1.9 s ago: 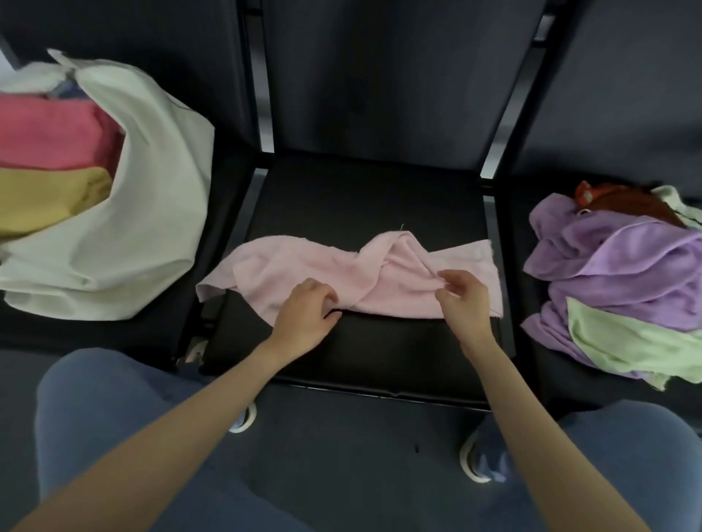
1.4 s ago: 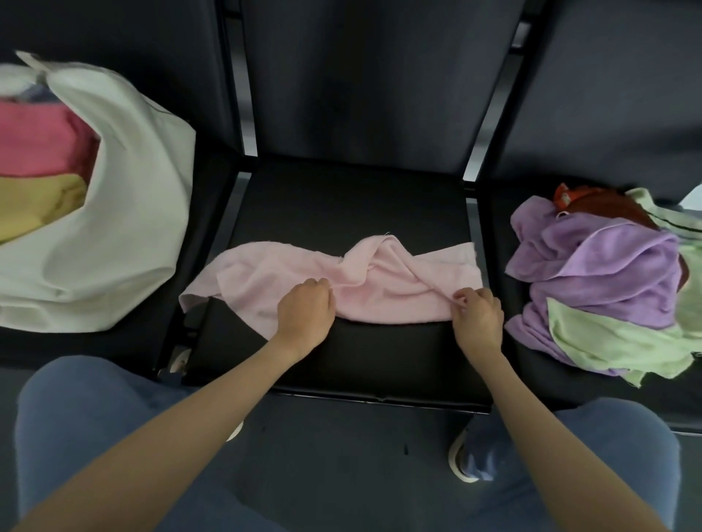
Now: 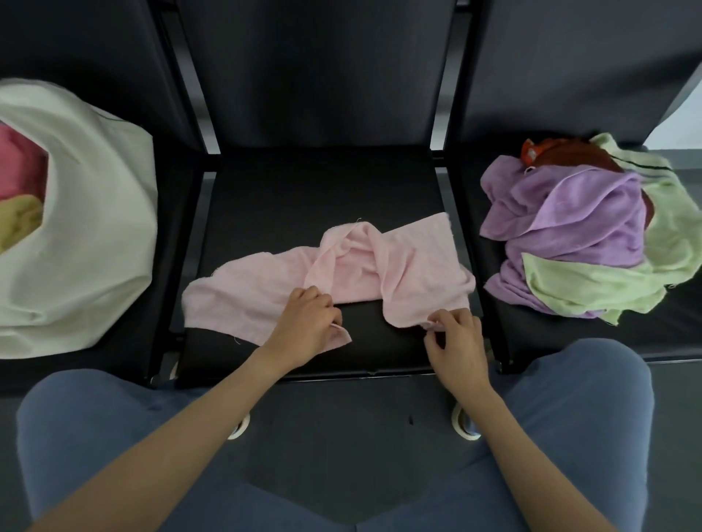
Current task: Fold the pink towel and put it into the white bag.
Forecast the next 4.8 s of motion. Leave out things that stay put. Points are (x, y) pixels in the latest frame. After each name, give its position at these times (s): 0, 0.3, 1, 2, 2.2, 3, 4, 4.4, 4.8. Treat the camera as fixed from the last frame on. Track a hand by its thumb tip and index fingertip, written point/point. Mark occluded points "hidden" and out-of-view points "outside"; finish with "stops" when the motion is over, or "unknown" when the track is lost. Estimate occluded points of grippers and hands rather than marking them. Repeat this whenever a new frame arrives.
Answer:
light pink towel: (346, 280) (346, 284) (349, 288) (352, 304) (357, 302) (367, 282) (311, 193) (324, 116) (330, 258)
left hand: (346, 323)/(345, 319) (387, 327)/(388, 324) (392, 322)/(391, 319) (350, 212)/(351, 218) (367, 223)/(359, 226) (234, 128)/(237, 124) outside (98, 14)/(127, 7) (203, 304)/(223, 302)
right hand: (435, 335)/(433, 327) (424, 321)/(420, 317) (425, 317)/(423, 313) (408, 331)/(414, 333) (408, 329)/(415, 332) (479, 249)/(491, 252) (516, 54)/(512, 51) (504, 59)/(499, 48) (434, 300)/(430, 299)

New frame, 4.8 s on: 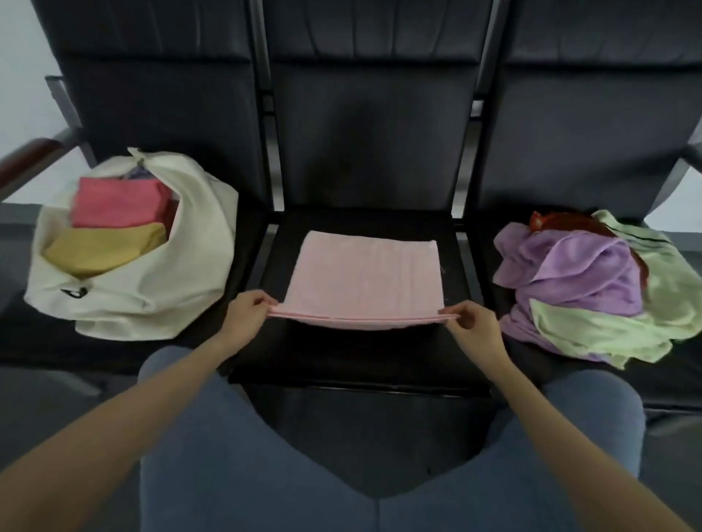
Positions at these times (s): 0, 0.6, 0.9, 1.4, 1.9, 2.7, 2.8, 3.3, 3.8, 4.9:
light pink towel: (365, 281) (361, 303) (358, 303) (351, 300) (359, 300) (346, 311) (345, 311) (341, 304) (351, 309) (352, 300)
left hand: (264, 310)/(280, 310) (370, 389)/(373, 358) (424, 371)/(426, 360) (419, 341)/(417, 342) (402, 360)/(398, 355) (315, 351)/(310, 349) (309, 357)/(304, 356) (298, 347)/(283, 348) (306, 355)/(299, 361) (329, 317)/(324, 304)
right hand: (447, 322)/(443, 317) (433, 365)/(430, 359) (437, 367)/(435, 357) (426, 277)/(437, 283) (445, 251)/(448, 251) (343, 234)/(350, 233) (339, 239)/(345, 239) (375, 319)/(381, 313) (376, 363)/(384, 367) (377, 328)/(391, 304)

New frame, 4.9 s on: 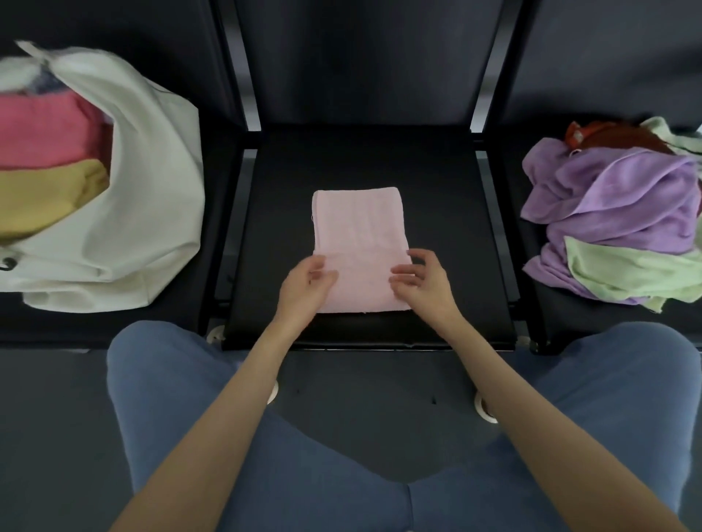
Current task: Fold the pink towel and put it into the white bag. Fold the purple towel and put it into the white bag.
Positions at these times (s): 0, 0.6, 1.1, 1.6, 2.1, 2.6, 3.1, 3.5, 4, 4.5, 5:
light pink towel: (360, 250) (362, 253) (370, 291) (368, 279) (364, 281) (149, 198) outside outside outside (52, 113) (52, 113)
left hand: (334, 273)/(326, 255) (326, 305)/(331, 304) (326, 280)/(322, 266) (327, 265)/(310, 241) (340, 276)/(325, 280) (103, 199)/(79, 187) outside outside (63, 104)/(41, 89) (398, 135)/(383, 105) (567, 194)/(559, 186)
right hand: (392, 283)/(406, 253) (403, 302)/(399, 297) (410, 271)/(414, 285) (400, 262)/(413, 248) (390, 258)/(402, 252) (200, 183)/(223, 179) (38, 99)/(42, 77) (47, 126)/(27, 77) (189, 126)/(186, 65) (519, 194)/(547, 155) (622, 251)/(650, 221)

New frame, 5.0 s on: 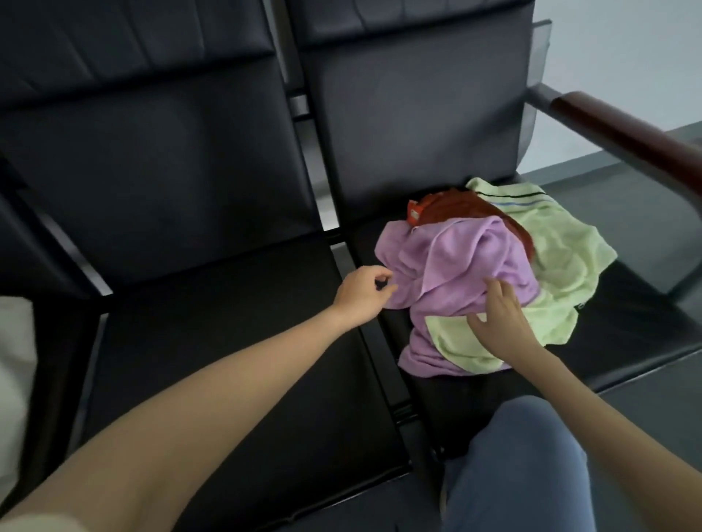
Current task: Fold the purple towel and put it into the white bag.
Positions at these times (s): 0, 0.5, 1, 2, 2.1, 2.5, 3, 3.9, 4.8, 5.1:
pinkish purple towel: (461, 263) (459, 266) (362, 281) (270, 403) (272, 401) (268, 414) (238, 440) (242, 437) (205, 491) (187, 519)
left hand: (396, 285)/(392, 276) (436, 240)/(437, 249) (307, 204)/(318, 212) (300, 514)/(302, 464) (293, 490)/(294, 491) (198, 513)/outside outside (125, 394)/(115, 415) (157, 394)/(168, 385) (133, 424)/(147, 417)
right hand: (473, 320)/(486, 282) (490, 272)/(497, 227) (440, 289)/(450, 295) (336, 459)/(330, 451) (339, 452)/(333, 444) (350, 438)/(362, 452) (284, 452)/(313, 445) (288, 421)/(269, 404) (225, 425)/(205, 408) (146, 466)/(147, 443)

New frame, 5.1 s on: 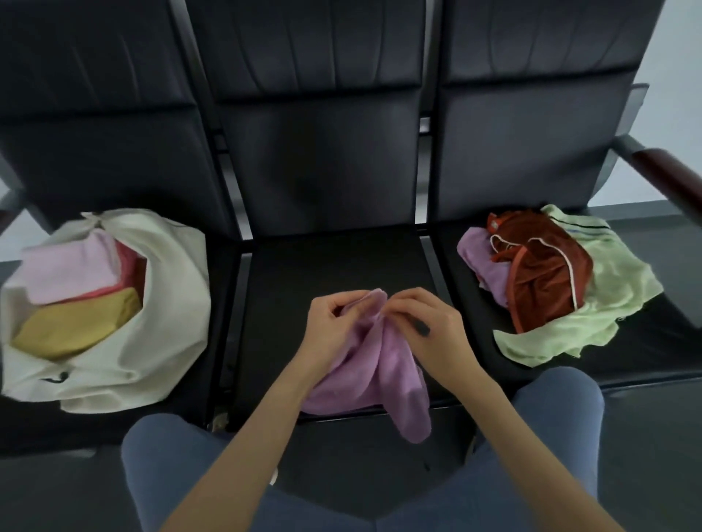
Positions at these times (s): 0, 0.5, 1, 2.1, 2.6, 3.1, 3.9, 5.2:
pinkish purple towel: (371, 364) (366, 372) (358, 376) (382, 369) (388, 327) (363, 292) (347, 278) (343, 325)
left hand: (378, 300)/(384, 299) (375, 307)/(385, 300) (357, 320)/(366, 310) (280, 389)/(286, 384) (253, 263)/(263, 256) (217, 193)/(230, 191) (243, 299)/(258, 299) (414, 390)/(411, 387)
right hand: (389, 318)/(383, 311) (385, 304)/(382, 292) (369, 318)/(368, 298) (469, 286)/(464, 284) (528, 248)/(527, 248) (491, 219)/(492, 219) (439, 300)/(440, 296) (439, 343)/(436, 344)

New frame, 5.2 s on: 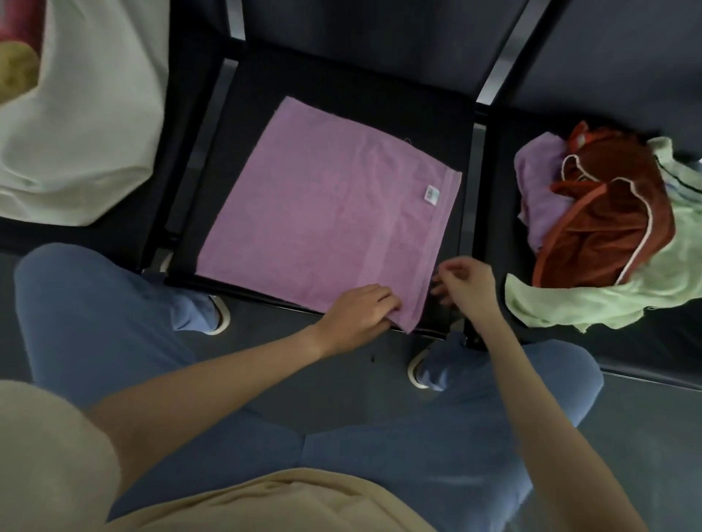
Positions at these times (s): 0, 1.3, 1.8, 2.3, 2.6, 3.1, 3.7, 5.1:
pinkish purple towel: (335, 211) (316, 212) (305, 209) (296, 202) (306, 208) (310, 239) (318, 217) (319, 229)
left hand: (393, 316)/(391, 309) (311, 289)/(305, 286) (237, 256)/(232, 256) (226, 237)/(213, 240) (244, 250)/(224, 260) (250, 281)/(249, 272) (283, 225)/(278, 206) (281, 188)/(264, 171)
right hand: (443, 271)/(440, 271) (433, 116)/(432, 122) (321, 93)/(332, 95) (328, 209)/(336, 200) (318, 279)/(345, 283) (359, 298)/(361, 289) (355, 231)/(372, 230) (357, 216)/(375, 202)

